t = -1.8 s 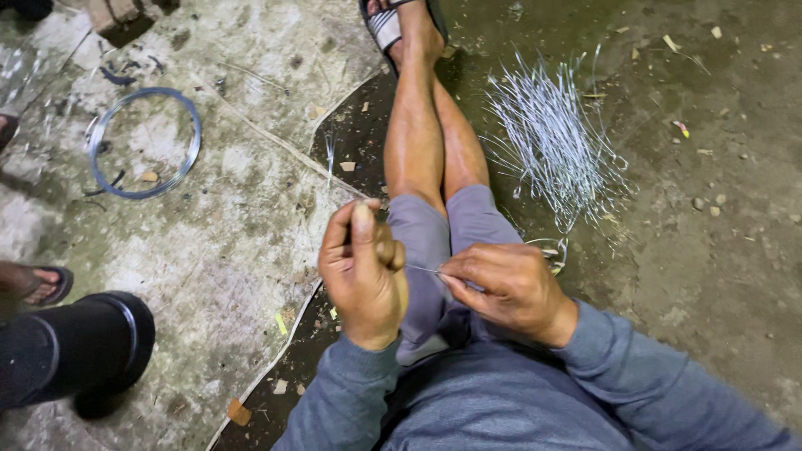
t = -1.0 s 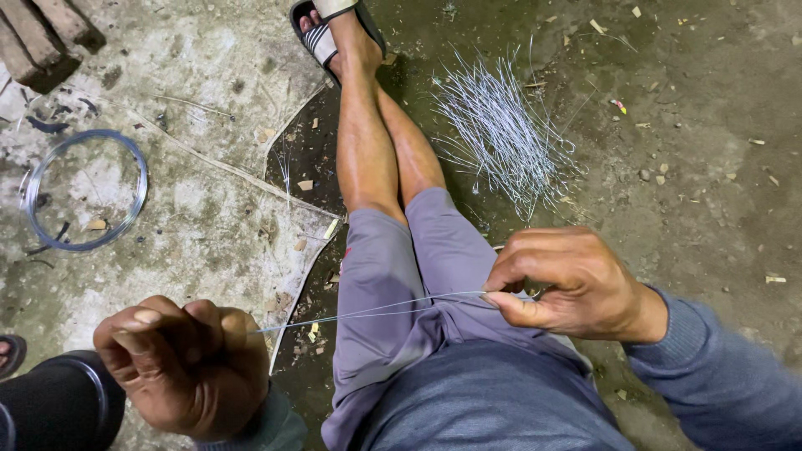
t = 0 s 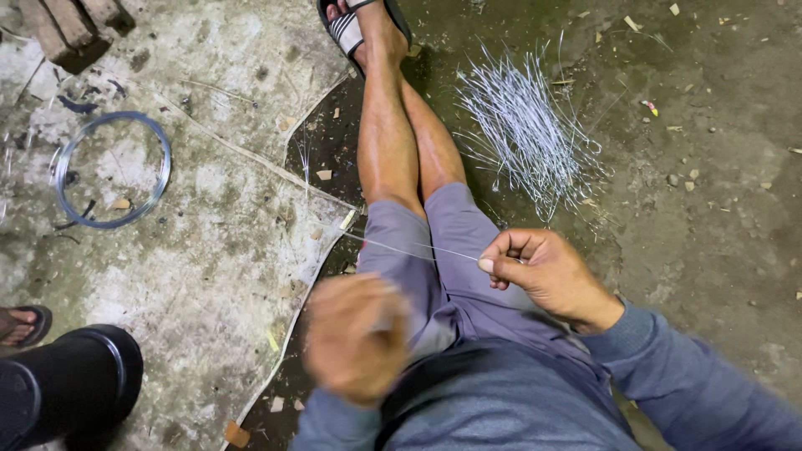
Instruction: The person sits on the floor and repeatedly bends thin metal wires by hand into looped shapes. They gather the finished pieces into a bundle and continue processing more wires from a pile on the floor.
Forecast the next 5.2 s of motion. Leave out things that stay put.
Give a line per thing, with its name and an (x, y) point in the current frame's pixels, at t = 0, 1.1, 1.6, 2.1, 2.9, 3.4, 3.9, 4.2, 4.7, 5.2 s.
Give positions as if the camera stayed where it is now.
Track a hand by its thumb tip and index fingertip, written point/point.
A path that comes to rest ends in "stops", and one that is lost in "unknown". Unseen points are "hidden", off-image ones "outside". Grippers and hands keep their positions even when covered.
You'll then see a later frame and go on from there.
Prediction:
single thin metal wire: (426, 249) (461, 276) (458, 279) (419, 255) (413, 274) (439, 306) (438, 312) (427, 288) (419, 276) (492, 360)
left hand: (409, 292)/(389, 290) (451, 277)/(452, 273) (449, 280)/(447, 281) (440, 299)/(434, 312) (432, 316)/(428, 327) (428, 317)/(421, 316) (430, 323)/(426, 325) (435, 319)/(430, 345) (425, 312)/(433, 282) (447, 381)/(439, 378)
right hand: (485, 262)/(486, 267) (472, 272)/(469, 281) (464, 281)/(463, 280) (467, 313)/(461, 294) (452, 320)/(455, 311) (451, 314)/(443, 307) (454, 327)/(452, 319) (463, 343)/(450, 324) (460, 313)/(474, 310) (567, 355)/(595, 340)

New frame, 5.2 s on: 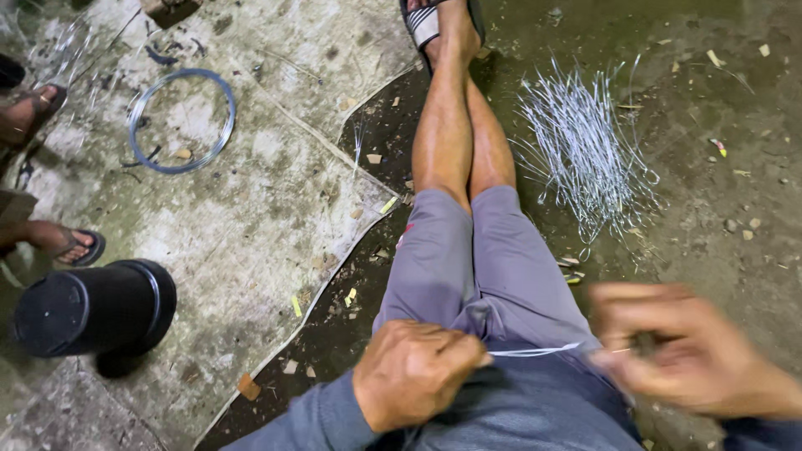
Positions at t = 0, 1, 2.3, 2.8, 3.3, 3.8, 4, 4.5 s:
large bundle of looped wires: (584, 150) (584, 150) (584, 150) (608, 158) (594, 153) (581, 152) stops
left hand: (477, 364)/(471, 359) (392, 217)/(334, 166) (455, 218)/(438, 188) (435, 228)/(418, 200) (442, 219)/(423, 192) stops
right hand: (600, 364)/(632, 354) (736, 207)/(731, 206) (560, 200)/(614, 167) (600, 204)/(656, 177) (578, 201)/(631, 168) (584, 204)/(610, 188) (584, 204)/(614, 183) (587, 201)/(612, 170)

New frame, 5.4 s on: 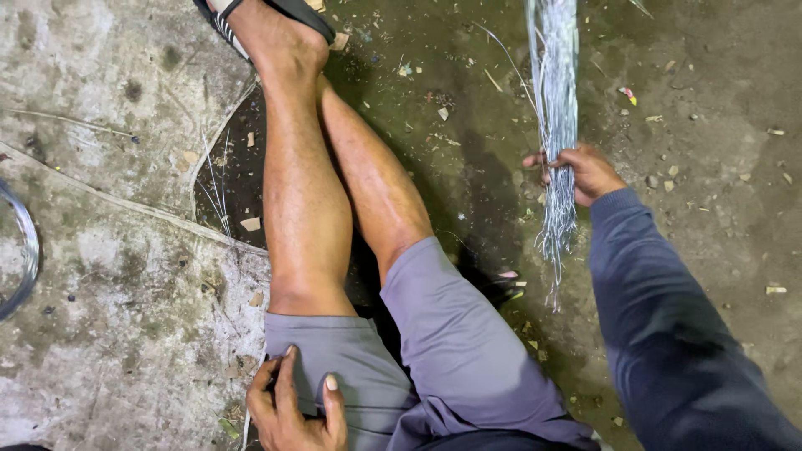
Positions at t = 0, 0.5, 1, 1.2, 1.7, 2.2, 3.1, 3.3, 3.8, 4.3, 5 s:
large bundle of looped wires: (558, 132) (588, 117) (376, 321) (374, 317) (435, 275) (449, 277) (412, 251) (440, 284) (459, 239) (775, 220) (738, 216)
left hand: (329, 375)/(290, 352) (473, 312)/(352, 199) outside/(355, 276) outside/(374, 330) (542, 319)/(517, 288) (537, 383)/(499, 333) (480, 284)/(474, 295) (497, 307)/(487, 313) (512, 260)/(515, 256) (530, 310)/(525, 286) (515, 305)/(517, 283)
right hand: (554, 160)/(544, 146) (582, 132)/(554, 94) (441, 370)/(428, 309) (441, 363)/(419, 303) (458, 358)/(442, 286) (448, 340)/(425, 293) (462, 354)/(468, 331) (476, 393)/(476, 388) (518, 313)/(522, 298) outside (702, 216)/(715, 209)

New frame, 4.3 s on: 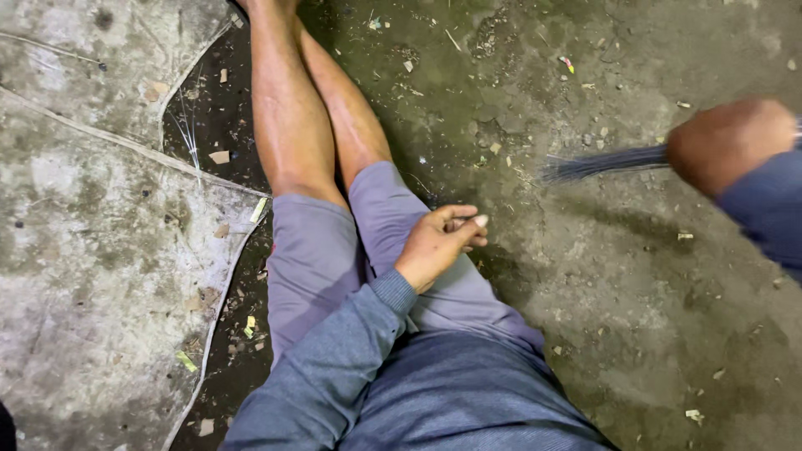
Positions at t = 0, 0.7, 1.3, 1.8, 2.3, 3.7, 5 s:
large bundle of looped wires: (664, 155) (648, 180) (511, 168) (325, 209) (328, 215) (333, 214) (342, 215)
left hand: (481, 221)/(478, 213) (469, 221)/(472, 212) (490, 227)/(474, 190) (315, 185)/(338, 178) (371, 220)/(353, 193) (373, 232)/(358, 186) (375, 254)/(373, 192)
right hand: (700, 160)/(706, 162) (622, 182)/(632, 178) (513, 218)/(505, 207) (415, 238)/(389, 224) (390, 260)/(383, 231) (441, 221)/(418, 227) (429, 234)/(419, 235)

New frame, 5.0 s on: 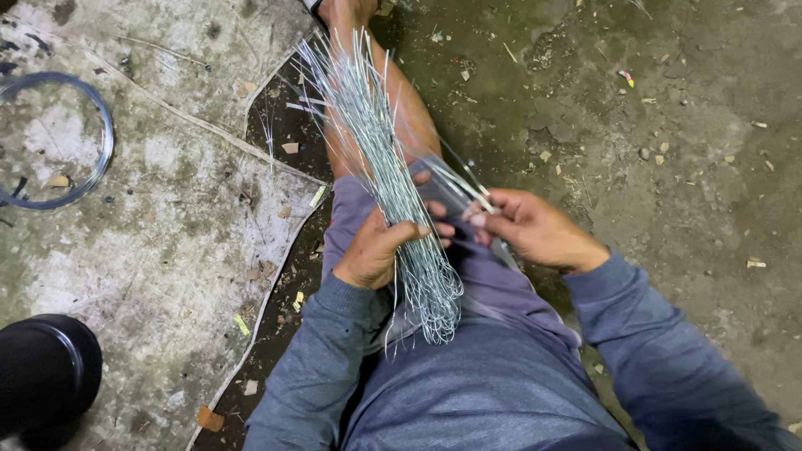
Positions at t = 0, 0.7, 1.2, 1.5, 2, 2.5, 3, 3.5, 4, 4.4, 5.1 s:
large bundle of looped wires: (395, 194) (392, 200) (390, 166) (267, 113) (342, 153) (381, 177) (385, 182) (389, 182) (382, 180) (384, 183) (396, 184)
small bunch of looped wires: (464, 190) (464, 197) (446, 169) (447, 150) (519, 109) (513, 114) stops
small bunch of looped wires: hidden hidden hidden hidden hidden (437, 186) (445, 186) (448, 185) (458, 180) (456, 180) (447, 180)
left hand: (421, 232)/(425, 178) (422, 243)/(422, 194) (428, 195)/(425, 180) (313, 111)/(296, 87) (383, 163)/(363, 137) (416, 199)/(420, 176) (414, 204)/(412, 178) (416, 213)/(416, 178) (412, 220)/(413, 182) (413, 218)/(415, 182) (422, 220)/(426, 185)
right hand: (473, 222)/(463, 223) (473, 234)/(472, 240) (464, 210)/(466, 224) (486, 209)/(485, 219) (530, 143)/(535, 133) (455, 212)/(450, 217) (476, 213)/(462, 218) (481, 225)/(471, 215) (487, 212)/(466, 217) (485, 214)/(467, 218) (458, 233)/(458, 239)

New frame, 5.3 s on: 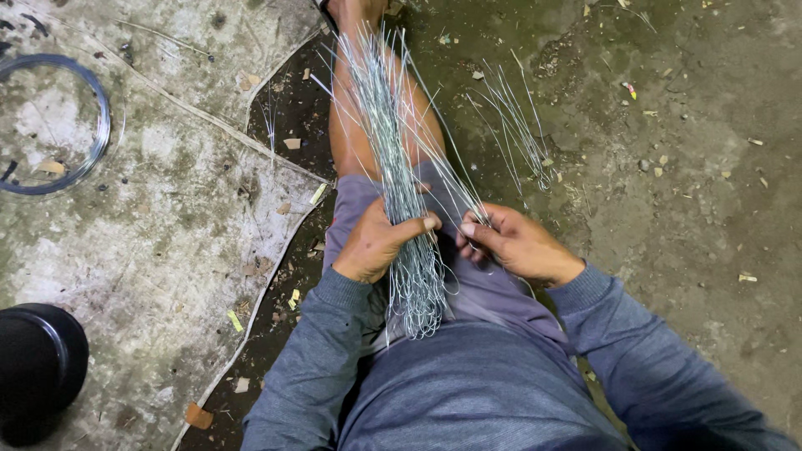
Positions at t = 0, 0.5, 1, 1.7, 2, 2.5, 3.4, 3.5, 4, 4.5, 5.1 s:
large bundle of looped wires: (399, 188) (370, 163) (256, 135) (369, 181) (390, 188) (394, 195) (389, 193) (394, 194) (392, 195) (393, 196) (401, 194)
small bunch of looped wires: (456, 185) (438, 158) (508, 118) (530, 129) stops
small bunch of looped wires: hidden hidden hidden hidden hidden (442, 224) (452, 209) (449, 210) (469, 189) (472, 188) (458, 199)
left hand: (428, 223)/(428, 194) (404, 182)/(395, 165) (307, 142)/(297, 127) (405, 196)/(399, 172) (420, 222)/(421, 177) (437, 227)/(434, 217) (420, 229)/(426, 207) (433, 227)/(433, 218) (424, 222)/(429, 204) (420, 227)/(431, 202) (444, 223)/(440, 205)
right hand: (463, 230)/(462, 234) (450, 207)/(454, 220) (503, 192)/(500, 197) (489, 180)/(480, 178) (443, 234)/(442, 231) (455, 252)/(451, 238) (482, 233)/(475, 239) (470, 237)/(469, 244) (493, 220)/(480, 232) (498, 237)/(492, 250) (482, 231)/(473, 231)

